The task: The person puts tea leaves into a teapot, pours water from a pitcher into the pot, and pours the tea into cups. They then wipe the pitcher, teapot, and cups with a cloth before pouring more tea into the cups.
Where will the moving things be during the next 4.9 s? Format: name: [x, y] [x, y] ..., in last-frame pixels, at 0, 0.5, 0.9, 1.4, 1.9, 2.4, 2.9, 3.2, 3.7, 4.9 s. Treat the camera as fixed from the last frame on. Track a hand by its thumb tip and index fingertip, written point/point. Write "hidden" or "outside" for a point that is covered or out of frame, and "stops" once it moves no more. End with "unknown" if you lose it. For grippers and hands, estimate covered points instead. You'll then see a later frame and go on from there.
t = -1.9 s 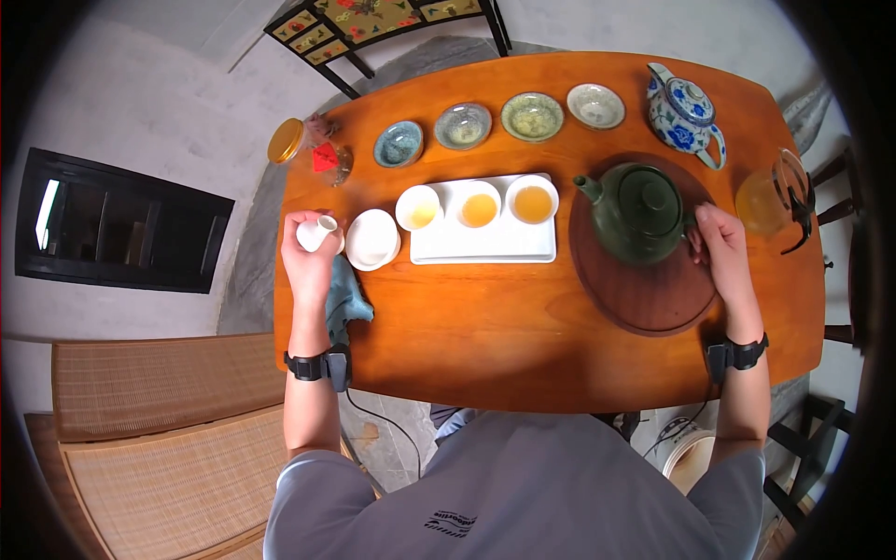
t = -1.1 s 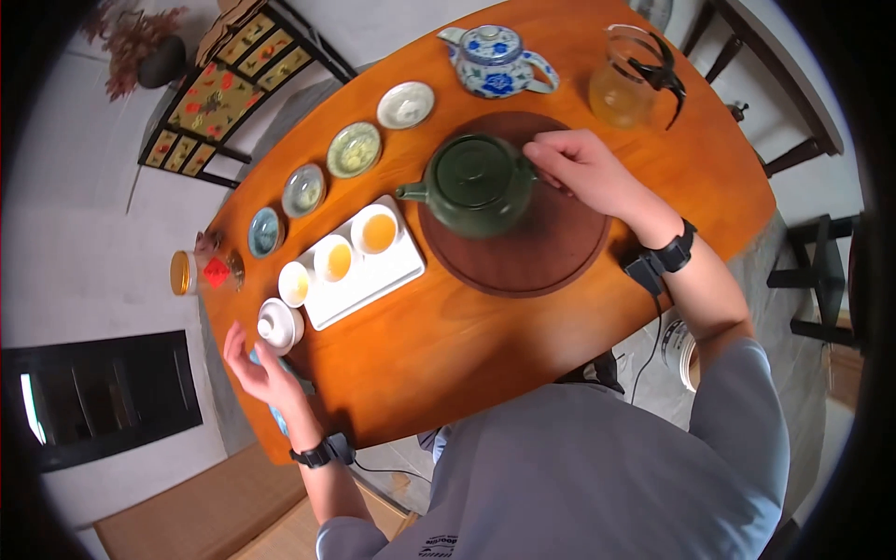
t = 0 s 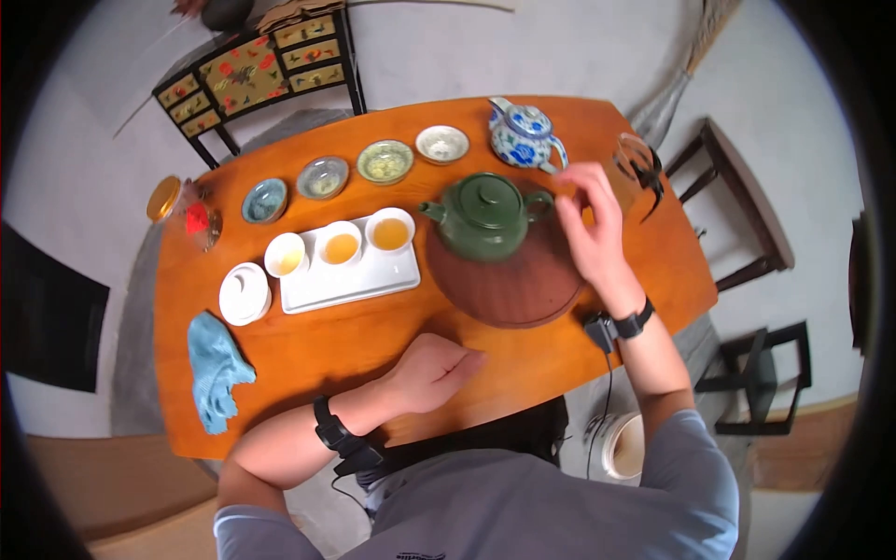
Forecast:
small white teacup: [391, 231] [391, 231] [391, 233] [390, 213] [557, 127] [677, 148] [670, 152] [667, 141] [681, 112] [489, 176]
left hand: [481, 357]/[452, 375] [491, 372]/[453, 383] stops
right hand: [552, 203]/[553, 183] [403, 258]/[378, 201] [400, 256]/[372, 215] [386, 245]/[375, 194] [543, 151]/[546, 107] [667, 153]/[671, 128] [666, 166]/[667, 131] [669, 163]/[665, 122] [685, 133]/[671, 87] [478, 202]/[468, 146]

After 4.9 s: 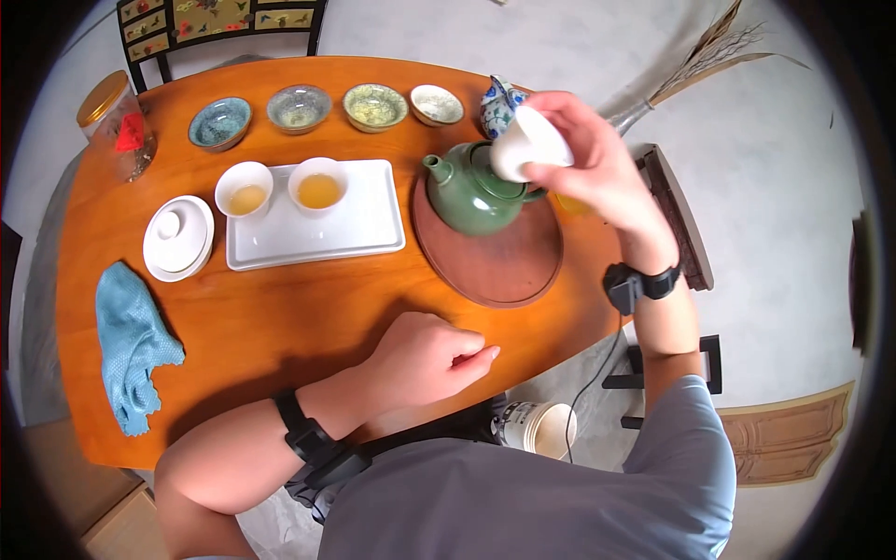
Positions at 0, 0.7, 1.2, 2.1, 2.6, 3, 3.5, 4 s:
small white teacup: [529, 146] [382, 184] stops
small white teacup: [318, 186] [318, 186] [318, 186] [449, 108] [633, 141] [656, 169] [649, 165] [653, 156]
right hand: [529, 167]/[523, 109] [389, 205]/[373, 158] [358, 219]/[341, 149] [446, 138]/[447, 79] [628, 145]/[634, 122] [648, 174]/[655, 155] [642, 176]/[649, 149] [649, 174]/[655, 138]

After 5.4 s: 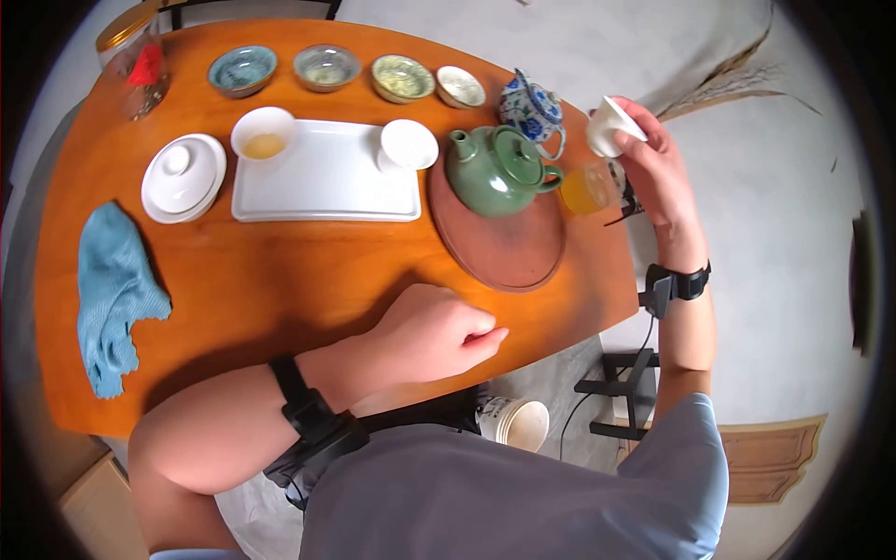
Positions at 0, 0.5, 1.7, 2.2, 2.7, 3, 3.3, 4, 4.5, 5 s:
small white teacup: [612, 127] [344, 127] [339, 139] stops
small white teacup: [263, 136] [263, 136] [299, 98] [602, 106] [662, 177] [655, 179] [655, 168] [656, 164] [621, 139] [269, 126]
right hand: [613, 135]/[608, 103] [355, 150]/[338, 98] [292, 141]/[306, 81] [593, 119]/[604, 84] [652, 180]/[665, 159] [646, 188]/[662, 161] [649, 182]/[663, 152] [655, 182]/[658, 147] [619, 148]/[622, 116] [279, 150]/[262, 93]

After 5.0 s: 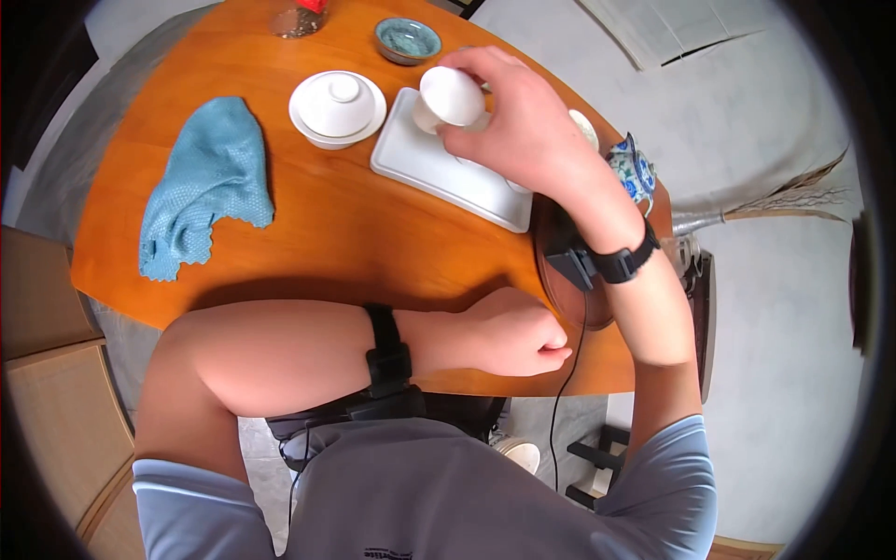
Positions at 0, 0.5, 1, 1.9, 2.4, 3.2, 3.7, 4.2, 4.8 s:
small white teacup: [448, 101] [431, 106] stops
blue cloth: [207, 183] [207, 183] [198, 184] [700, 326] [677, 268] [666, 257] [682, 263] [687, 269] [674, 266]
glass pitcher with black handle: [680, 260] [680, 260] [680, 260] [680, 260] [680, 260] [684, 254] [677, 282] [673, 292] [675, 291]
left hand: [565, 352]/[526, 350] [561, 355]/[526, 352] [541, 387]/[526, 382] [531, 385]/[519, 376] [641, 374]/[649, 356] [690, 273]/[677, 282] [688, 287]/[675, 293] [683, 295]/[670, 299] [682, 295]/[668, 299]
right hand: [453, 125]/[452, 71] [406, 132]/[424, 72] [233, 241]/[207, 202] [728, 321]/[718, 308] [694, 275]/[690, 261] [679, 258]/[669, 254] [696, 264]/[690, 255] [700, 270]/[693, 260] [685, 266]/[680, 256]

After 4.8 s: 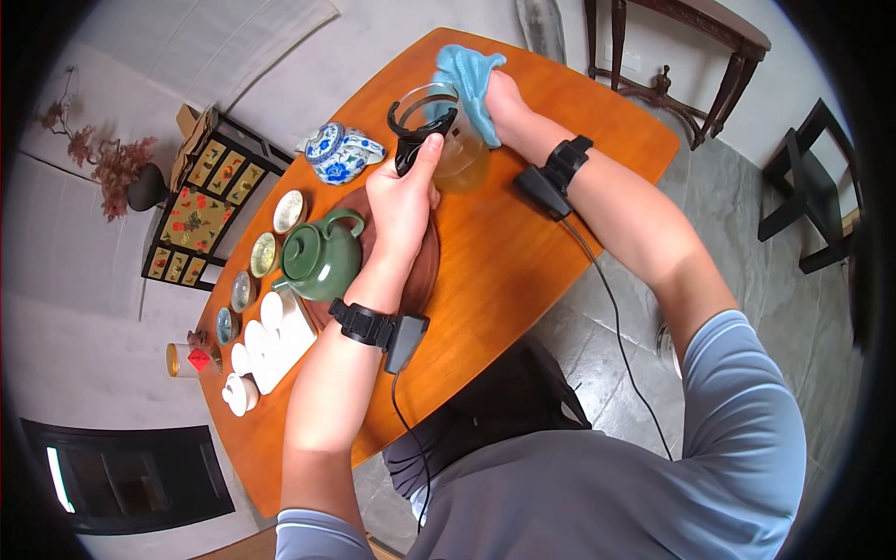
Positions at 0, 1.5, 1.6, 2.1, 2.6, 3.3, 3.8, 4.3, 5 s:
blue cloth: [468, 81] [416, 168] [428, 147] [480, 78] [491, 57] [527, 40] [539, 44] [479, 13] [364, 209]
glass pitcher with black handle: [441, 137] [356, 88] [363, 92] [423, 110] [404, 111] [399, 122] stops
left hand: [434, 138]/[432, 170] [332, 67]/[322, 120] [337, 68]/[327, 121] [409, 95]/[416, 125] [435, 114]/[440, 128] [460, 151]/[425, 147] [362, 209]/[338, 206] [340, 255]/[350, 255] [280, 272]/[292, 302]
right hand: [463, 66]/[448, 74] [445, 181]/[423, 178] [455, 163]/[434, 159] [493, 78]/[484, 77] [508, 58]/[500, 54] [534, 44]/[540, 32] [541, 41]/[538, 32] [480, 28]/[461, 4] [343, 178]/[325, 183]

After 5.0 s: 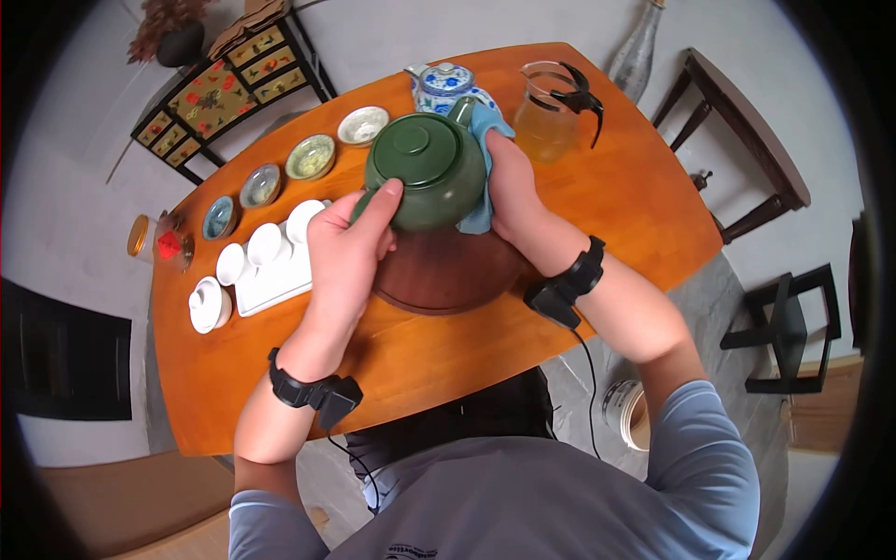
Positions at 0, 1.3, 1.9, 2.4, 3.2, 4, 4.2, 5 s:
green teapot: [424, 171] [403, 170] [318, 200] [247, 179] [213, 177] [232, 169] [245, 162] [308, 172]
blue cloth: [486, 165] [498, 238] [431, 219] [417, 165] [369, 213] [378, 232] [394, 239] [472, 189]
left hand: [388, 181]/[384, 222] [369, 164]/[348, 204] [308, 132]/[328, 161] [228, 121]/[257, 146] [215, 132]/[242, 137] [233, 132]/[262, 148] [239, 133]/[267, 152] [322, 153]/[327, 189]
right hand: [486, 125]/[456, 118] [475, 124]/[454, 137] [487, 137]/[431, 151] [399, 162]/[412, 147] [401, 230]/[384, 215] [389, 300]/[356, 244] [404, 289]/[374, 246] [481, 114]/[426, 108]

